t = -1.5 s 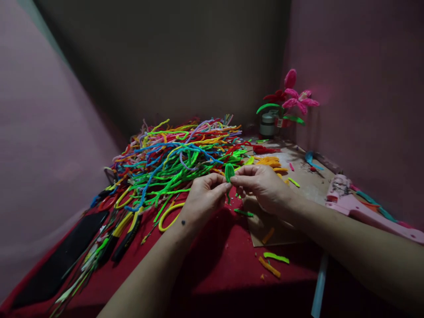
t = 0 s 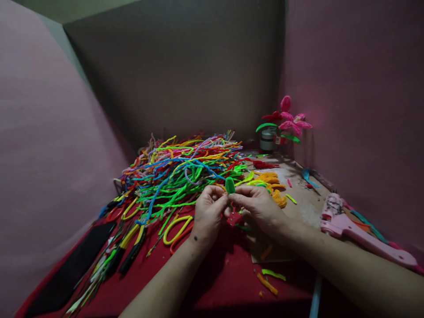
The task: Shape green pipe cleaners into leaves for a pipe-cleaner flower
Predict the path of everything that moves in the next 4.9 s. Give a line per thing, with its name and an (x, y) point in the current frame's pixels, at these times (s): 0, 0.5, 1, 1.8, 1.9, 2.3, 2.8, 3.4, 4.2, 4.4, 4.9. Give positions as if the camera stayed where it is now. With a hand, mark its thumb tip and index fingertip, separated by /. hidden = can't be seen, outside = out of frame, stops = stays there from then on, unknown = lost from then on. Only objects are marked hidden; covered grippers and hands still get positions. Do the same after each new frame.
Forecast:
green pipe-cleaner leaf: (230, 186) (227, 193) (227, 197) (229, 202) (229, 200) (231, 200) (233, 192) (229, 193) stops
left hand: (231, 193)/(225, 197) (232, 197)/(231, 198) (230, 194)/(231, 196) (230, 191)/(229, 200) (228, 189)/(230, 197) (228, 192)/(228, 196) (231, 202)/(232, 194) (231, 195)/(227, 202) (231, 196)/(229, 203) (231, 197)/(229, 203) (232, 198)/(227, 207)
right hand: (231, 196)/(233, 204) (227, 201)/(235, 212) (228, 206)/(233, 215) (227, 208)/(236, 215) (228, 207)/(236, 214) (229, 206)/(239, 212) (231, 199)/(243, 206) (233, 206)/(234, 208) (231, 194)/(236, 204) (231, 196)/(235, 203) (231, 199)/(235, 205)

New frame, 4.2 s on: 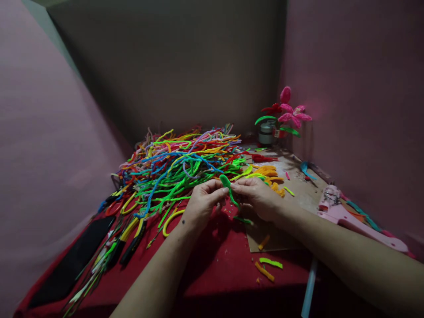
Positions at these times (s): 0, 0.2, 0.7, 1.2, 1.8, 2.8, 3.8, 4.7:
green pipe-cleaner leaf: (227, 185) (226, 184) (226, 186) (227, 188) (227, 193) (227, 193) (229, 193) (240, 172)
left hand: (230, 189)/(228, 195) (230, 189)/(228, 196) (231, 191)/(226, 200) (225, 184)/(228, 180) (224, 184)/(225, 189) (227, 188)/(226, 195) (225, 186)/(225, 193) (225, 185)/(226, 190)
right hand: (230, 187)/(234, 196) (230, 188)/(233, 196) (230, 192)/(234, 197) (227, 198)/(236, 200) (225, 202)/(237, 207) (227, 203)/(232, 200) (229, 202)/(237, 203) (235, 180)/(243, 184)

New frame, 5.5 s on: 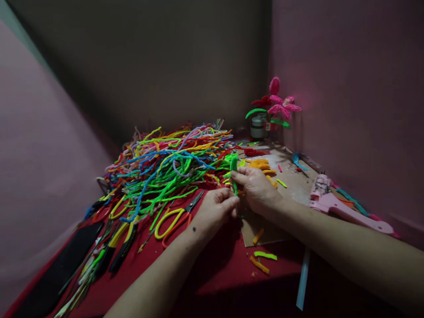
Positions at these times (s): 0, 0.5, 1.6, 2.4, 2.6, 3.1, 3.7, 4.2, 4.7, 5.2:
green pipe-cleaner leaf: (234, 170) (223, 177) (220, 182) (218, 186) (218, 188) (219, 184) (220, 189) (223, 188) (229, 175) (234, 171)
left hand: (242, 200)/(236, 210) (224, 185)/(222, 189) (221, 189)/(220, 190) (221, 194)/(225, 191) (221, 196)/(225, 193) (224, 191)/(225, 188) (222, 183)/(223, 190) (219, 179)/(220, 182) (221, 184)/(220, 193) (239, 193)/(233, 194)
right hand: (229, 170)/(234, 175) (224, 177)/(227, 187) (223, 191)/(223, 192) (225, 196)/(225, 194) (225, 198)/(227, 196) (225, 195)/(229, 195) (222, 198)/(230, 202) (220, 195)/(232, 200) (224, 181)/(235, 186) (226, 175)/(238, 180)

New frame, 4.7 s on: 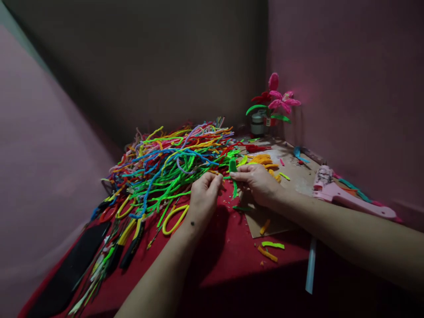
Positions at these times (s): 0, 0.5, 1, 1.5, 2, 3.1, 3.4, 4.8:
green pipe-cleaner leaf: (233, 169) (238, 165) (242, 159) (238, 162) (236, 164) (233, 171) (231, 176) (229, 182)
scissors with yellow and orange handles: (178, 217) (178, 217) (178, 217) (192, 213) (197, 199) (217, 197) (214, 202) (186, 215)
left hand: (226, 178)/(225, 187) (244, 185)/(237, 187) (244, 198)/(238, 201) (184, 219)/(186, 220) (196, 204)/(199, 191) (211, 200)/(218, 194) (208, 205)/(208, 205) (229, 189)/(230, 199)
right hand: (228, 175)/(239, 180) (230, 169)/(241, 173) (235, 165)/(245, 165) (233, 169)/(242, 168) (234, 171)/(240, 171) (231, 183)/(237, 179) (229, 188)/(234, 183) (227, 183)/(225, 187)

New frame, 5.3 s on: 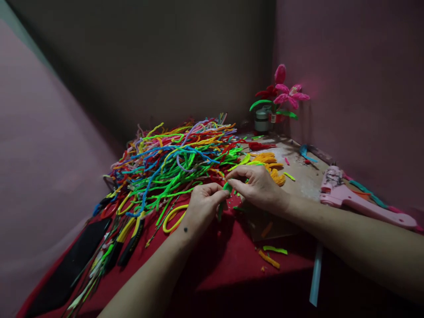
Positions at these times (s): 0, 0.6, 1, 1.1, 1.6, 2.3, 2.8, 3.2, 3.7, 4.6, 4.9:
green pipe-cleaner leaf: (227, 187) (226, 183) (212, 171) (215, 170) (246, 164) (250, 169) stops
long green pipe cleaner: hidden hidden hidden hidden hidden hidden hidden (170, 184) (156, 193) (117, 185) (99, 181)
left hand: (229, 192)/(228, 204) (230, 189)/(228, 201) (213, 178)/(213, 180) (216, 176)/(216, 177) (243, 169)/(243, 169) (163, 154)/(166, 152) (167, 181)/(168, 183) (166, 183)/(167, 185) (147, 194)/(148, 199) unknown
right hand: (229, 180)/(226, 185) (229, 177)/(224, 179) (223, 200)/(228, 206) (223, 221)/(229, 224) (224, 232)/(231, 229) (223, 216)/(237, 217) (223, 213)/(236, 216) stops

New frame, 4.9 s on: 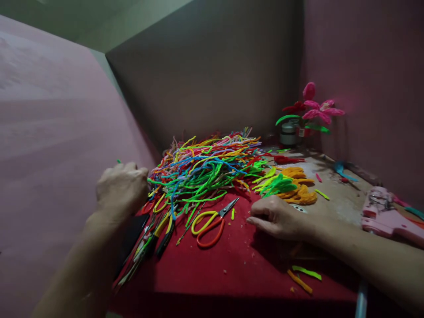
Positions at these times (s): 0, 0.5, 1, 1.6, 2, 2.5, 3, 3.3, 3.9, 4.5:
long green pipe cleaner: (151, 181) (143, 163) (267, 163) (252, 193) (247, 198) (234, 189) (238, 172) (220, 194) (192, 203) (187, 182)
left hand: (146, 178)/(147, 182) (145, 169)/(148, 172) (251, 192)/(254, 191) (239, 199)/(235, 207) (229, 200)/(225, 208) (206, 185)/(204, 188) (204, 178)/(203, 181) (169, 178)/(169, 182) (161, 184)/(157, 198) (156, 168)/(150, 173)
right hand: (249, 220)/(261, 227) (249, 220)/(262, 227) (256, 182)/(248, 182) (274, 163)/(276, 165) (268, 167)/(267, 167) (270, 165)/(267, 165) (301, 129)/(291, 130) (295, 162)/(288, 168) (220, 184)/(221, 185) (211, 157)/(210, 160)

